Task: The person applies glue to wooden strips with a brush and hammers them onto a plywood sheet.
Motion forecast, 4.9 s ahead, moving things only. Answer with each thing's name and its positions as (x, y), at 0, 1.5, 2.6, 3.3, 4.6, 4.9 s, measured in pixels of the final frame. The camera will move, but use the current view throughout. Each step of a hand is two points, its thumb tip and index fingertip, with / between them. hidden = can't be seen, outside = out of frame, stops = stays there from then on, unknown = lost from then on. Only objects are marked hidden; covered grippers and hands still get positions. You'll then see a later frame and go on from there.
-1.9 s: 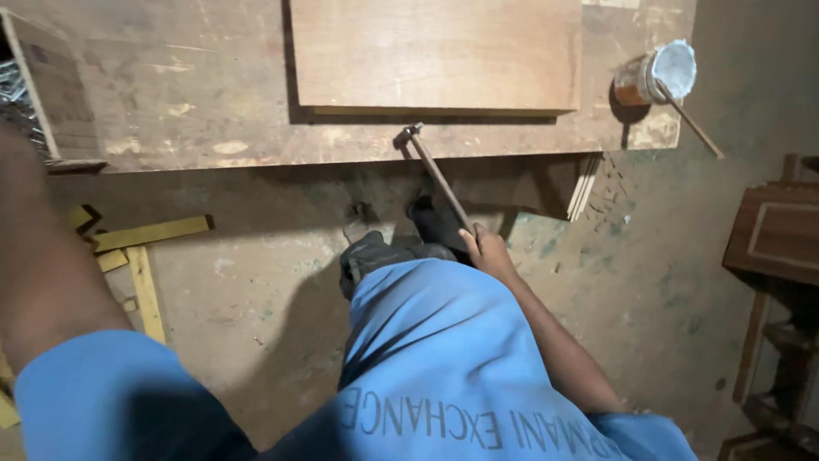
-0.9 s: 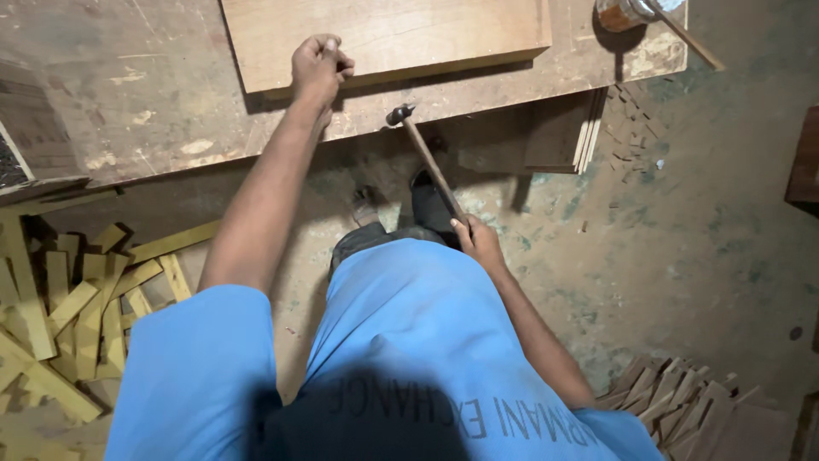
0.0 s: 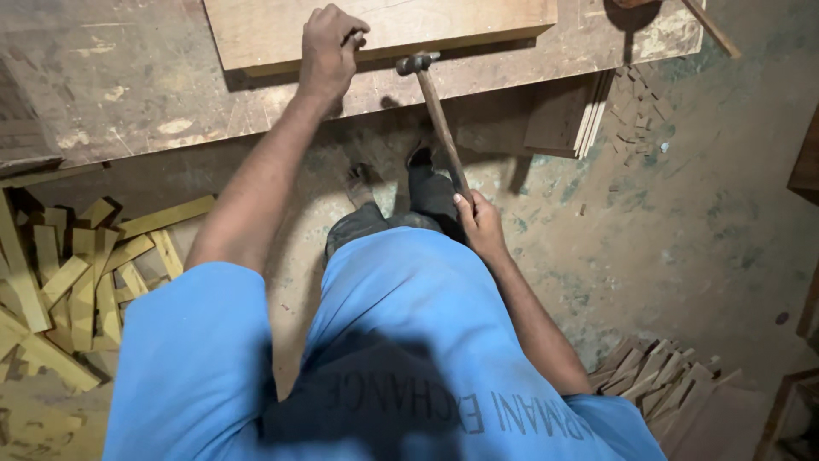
wooden-handled hammer: (442, 128) (424, 110) (483, 79) (602, 187) (438, 97) (435, 93)
left hand: (357, 33)/(359, 29) (349, 42)/(355, 46) (328, 35)/(319, 29) (320, 29)/(313, 16) (261, 45)/(260, 41) (284, 43)/(289, 40)
right hand: (458, 196)/(459, 204) (449, 175)/(454, 170) (458, 171)/(462, 163) (460, 169)/(464, 166) (448, 164)/(455, 170) (447, 161)/(453, 170)

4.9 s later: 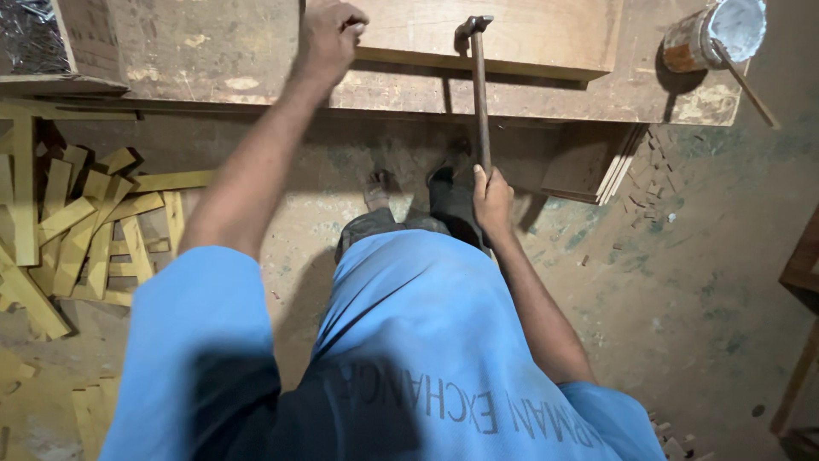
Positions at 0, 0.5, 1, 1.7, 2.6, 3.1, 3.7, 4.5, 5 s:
wooden-handled hammer: (481, 102) (472, 95) (440, 96) (447, 90) (512, 87) (440, 95) (218, 68) (186, 33) (186, 33)
square plywood sheet: (461, 26) (461, 26) (461, 26) (461, 26) (461, 26) (461, 26) (461, 26) (461, 26) outside
left hand: (359, 26)/(364, 25) (380, 39)/(378, 36) (378, 42)/(379, 38) (362, 33)/(364, 7) (358, 31)/outside (364, 34)/(360, 24) (229, 60)/(213, 51) (41, 65)/(4, 52) (127, 56)/(91, 52)
right hand: (478, 166)/(482, 178) (475, 174)/(475, 184) (460, 171)/(464, 171) (470, 174)/(477, 175) (475, 166)/(479, 169) (462, 159)/(469, 160) (390, 131)/(386, 116) (458, 70)/(453, 66) (594, 19)/(615, 11)

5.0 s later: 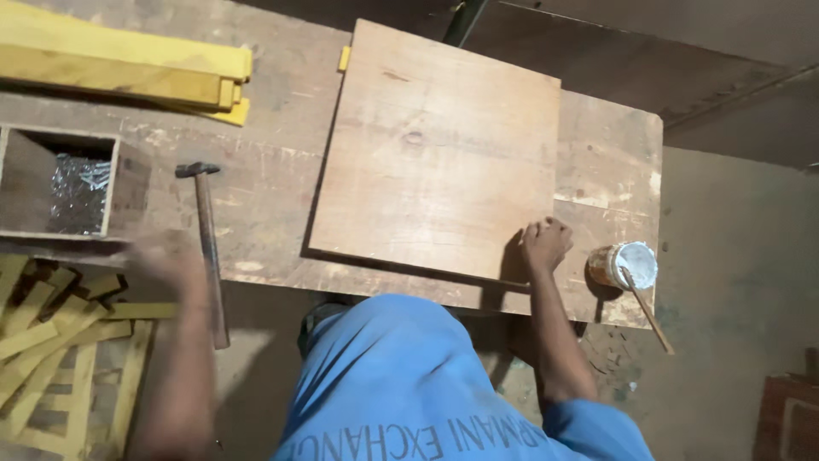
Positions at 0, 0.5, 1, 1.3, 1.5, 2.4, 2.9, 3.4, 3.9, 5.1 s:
square plywood sheet: (438, 156) (519, 162) (538, 145) (498, 203) (386, 271) (221, 200) (425, 105) (510, 100) (493, 160) (424, 123)
yellow wooden strip: hidden hidden (518, 270) (467, 368) (367, 384) (213, 325) (452, 119) hidden hidden hidden
left hand: (176, 227)/(148, 221) (379, 245)/(344, 221) (351, 216)/(340, 206) (373, 199)/(349, 146) (396, 245)/(297, 137) outside (62, 74)/(70, 48) outside/(285, 6) (252, 77)/(278, 82) (309, 122)/(330, 101)
right hand: (529, 222)/(544, 218) (562, 189)/(562, 188) (556, 170)/(588, 106) (445, 285)/(473, 190) (374, 349)/(364, 289) (447, 113)/(449, 94) (742, 135)/(697, 106) (736, 178)/(671, 168) (673, 220)/(653, 211) (605, 220)/(606, 211)

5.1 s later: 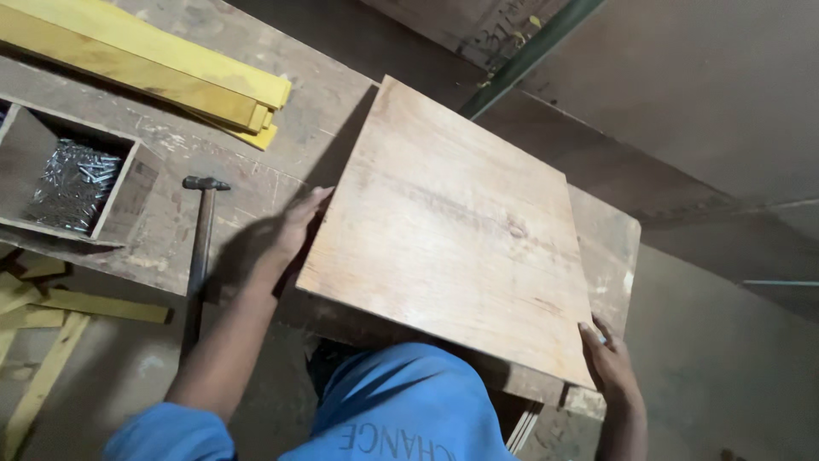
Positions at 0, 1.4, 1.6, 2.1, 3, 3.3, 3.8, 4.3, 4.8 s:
square plywood sheet: (448, 230) (457, 238) (475, 240) (496, 239) (579, 290) stops
yellow wooden strip: hidden (408, 368) (450, 408) outside (652, 390) (663, 365) (693, 363) (680, 359) (719, 384)
wooden glue brush stick: (633, 401) (633, 401) (633, 401) (633, 401) (633, 401) (633, 401) (628, 389) (592, 367) (613, 379)
left hand: (327, 203)/(347, 183) (308, 389)/(315, 360) (306, 430)/(311, 391) outside/(410, 423) (465, 397)/(467, 364) (547, 389)/(547, 352) (665, 403)/(654, 382) (667, 401)/(651, 380) (618, 383)/(628, 353)
right hand: (584, 329)/(583, 319) (550, 321)/(546, 317) (535, 319)/(534, 315) (517, 312)/(522, 312) (605, 358)/(594, 355) (591, 395)/(584, 389) (637, 401)/(638, 396) (603, 391)/(604, 386) (637, 414)/(633, 401)

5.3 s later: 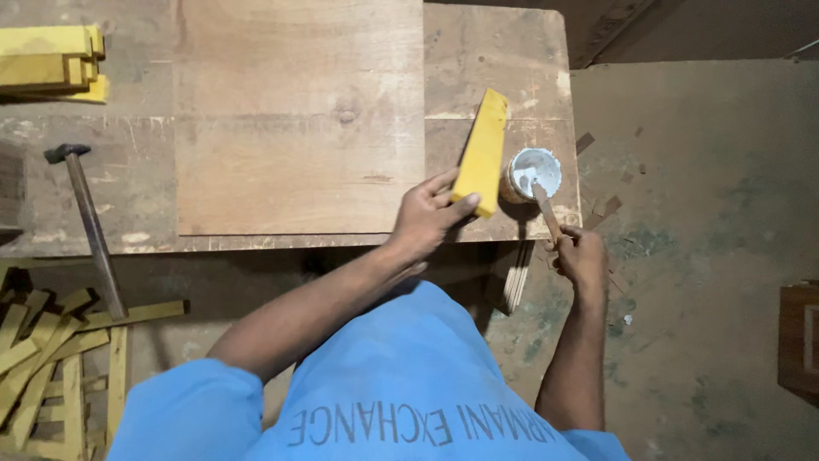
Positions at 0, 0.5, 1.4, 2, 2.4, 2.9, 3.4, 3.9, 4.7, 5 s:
yellow wooden strip: (482, 151) (499, 147) (518, 146) (507, 143) (485, 156) (413, 126) (354, 243) (349, 240) (366, 233) (372, 231)
wooden glue brush stick: (549, 215) (543, 220) (547, 235) (568, 216) (542, 155) (468, 101) (392, 178) (417, 184) (431, 260) (457, 254)
left hand: (472, 200)/(456, 171) (499, 188)/(483, 158) (535, 193)/(487, 141) (503, 166)/(476, 148) (459, 221)/(471, 210) (383, 200)/(351, 151) (236, 251)/(225, 230) (253, 264)/(249, 252) (271, 252)/(272, 240) (272, 256)/(271, 246)
right hand: (565, 239)/(557, 227) (562, 242)/(555, 228) (567, 270)/(561, 256) (578, 268)/(574, 258) (520, 204)/(521, 198) (450, 199)/(467, 173) (431, 242)/(424, 214) (420, 243)/(419, 230) (441, 315)/(445, 297) (470, 309)/(473, 292)

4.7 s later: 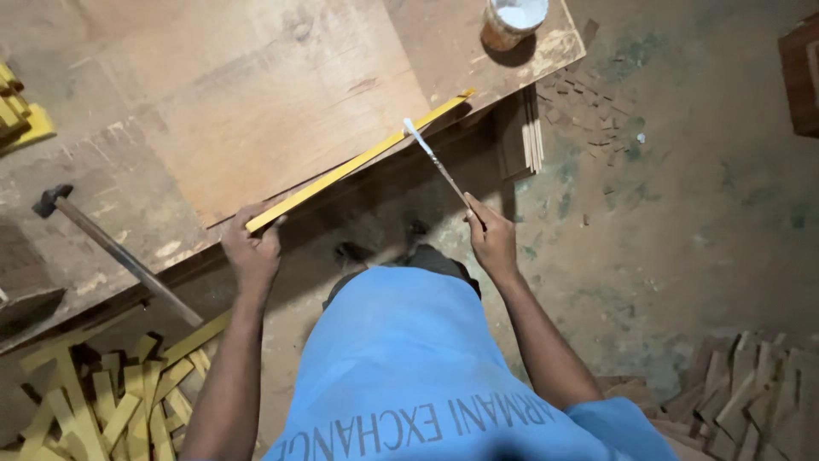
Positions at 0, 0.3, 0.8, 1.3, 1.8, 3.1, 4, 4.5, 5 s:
wooden glue brush stick: (438, 164) (469, 146) (484, 126) (490, 119) (488, 111) (472, 119) (454, 114) (460, 119) (400, 188)
left hand: (274, 219)/(270, 206) (277, 222)/(271, 212) (267, 236)/(258, 232) (267, 237)/(258, 228) (273, 233)/(260, 226) (273, 232)/(260, 226) (277, 234)/(265, 228) (280, 231)/(269, 225) (290, 230)/(280, 224)
right hand: (471, 211)/(468, 192) (497, 194)/(495, 176) (508, 166)/(506, 149) (510, 161)/(511, 141) (508, 153)/(509, 126) (491, 167)/(486, 147) (474, 162)/(466, 147) (489, 162)/(480, 145) (439, 226)/(429, 201)

